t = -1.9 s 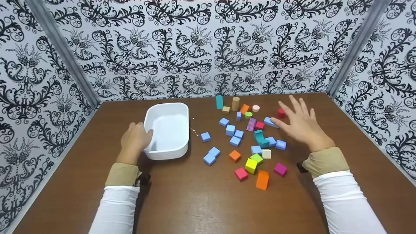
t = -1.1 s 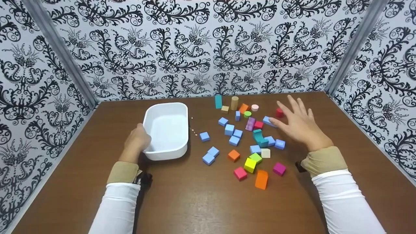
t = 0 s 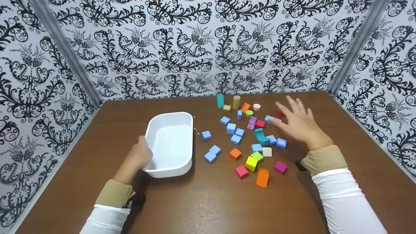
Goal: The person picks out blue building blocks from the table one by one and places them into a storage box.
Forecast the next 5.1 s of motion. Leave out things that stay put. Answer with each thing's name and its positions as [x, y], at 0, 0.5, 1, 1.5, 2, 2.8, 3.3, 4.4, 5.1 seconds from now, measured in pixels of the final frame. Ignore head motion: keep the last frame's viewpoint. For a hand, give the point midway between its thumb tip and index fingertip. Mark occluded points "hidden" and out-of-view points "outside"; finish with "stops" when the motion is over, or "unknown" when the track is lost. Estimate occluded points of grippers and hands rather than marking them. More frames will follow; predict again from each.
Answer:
flat blue square block: [215, 150] [215, 150] [215, 150] [215, 150] [215, 150] [217, 150] [218, 150] [193, 143] [175, 161]

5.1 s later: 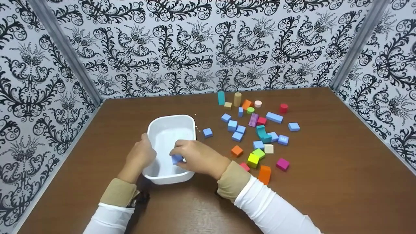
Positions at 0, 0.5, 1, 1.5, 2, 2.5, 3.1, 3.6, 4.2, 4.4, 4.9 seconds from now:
right hand: [175, 162] [176, 164] [174, 164] [174, 164] [174, 164] [175, 165] [175, 164] [188, 140] [208, 150] [207, 154] [207, 163]

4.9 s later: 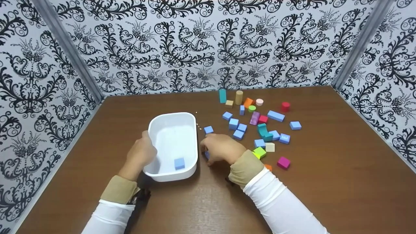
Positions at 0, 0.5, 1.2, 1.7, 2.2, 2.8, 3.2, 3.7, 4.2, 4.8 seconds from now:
flat blue square block: [208, 154] [210, 153] [205, 132] [182, 142] [181, 156] [180, 159] [180, 158] [180, 158] [171, 169] [171, 169]
right hand: [207, 161] [211, 158] [204, 134] [178, 147] [176, 162] [176, 164] [176, 164] [176, 164] [176, 164] [184, 143]

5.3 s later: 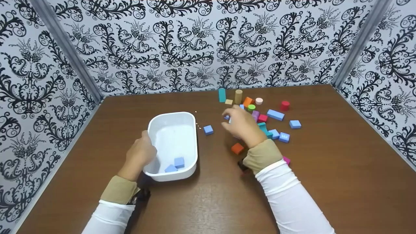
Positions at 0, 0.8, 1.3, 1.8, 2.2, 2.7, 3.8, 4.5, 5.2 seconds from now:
flat blue square block: hidden hidden [233, 135] [233, 134] [221, 127] [198, 131] [178, 160] stops
right hand: [224, 121] [234, 129] [235, 138] [235, 136] [222, 128] [195, 134] [177, 164] stops

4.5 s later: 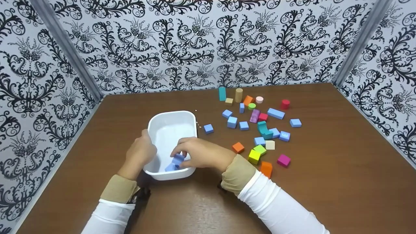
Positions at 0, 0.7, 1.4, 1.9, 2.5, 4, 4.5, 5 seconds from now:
light blue cube: [232, 122] [232, 122] [232, 122] [232, 122] [232, 122] [225, 118] [214, 117] [193, 130]
right hand: [177, 164] [176, 164] [183, 141] [230, 114] [239, 123] [225, 118] [212, 117] [190, 132]

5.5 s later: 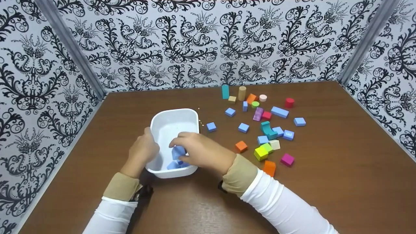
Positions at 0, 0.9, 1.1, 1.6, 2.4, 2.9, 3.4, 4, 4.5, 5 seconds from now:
flat blue square block: [243, 127] [243, 127] [243, 127] [243, 127] [243, 127] hidden hidden [241, 126] [243, 126] [233, 118]
right hand: [175, 155] [178, 161] [178, 161] [178, 161] [184, 138] [225, 116] [236, 123] [242, 129] [244, 129] [234, 119]

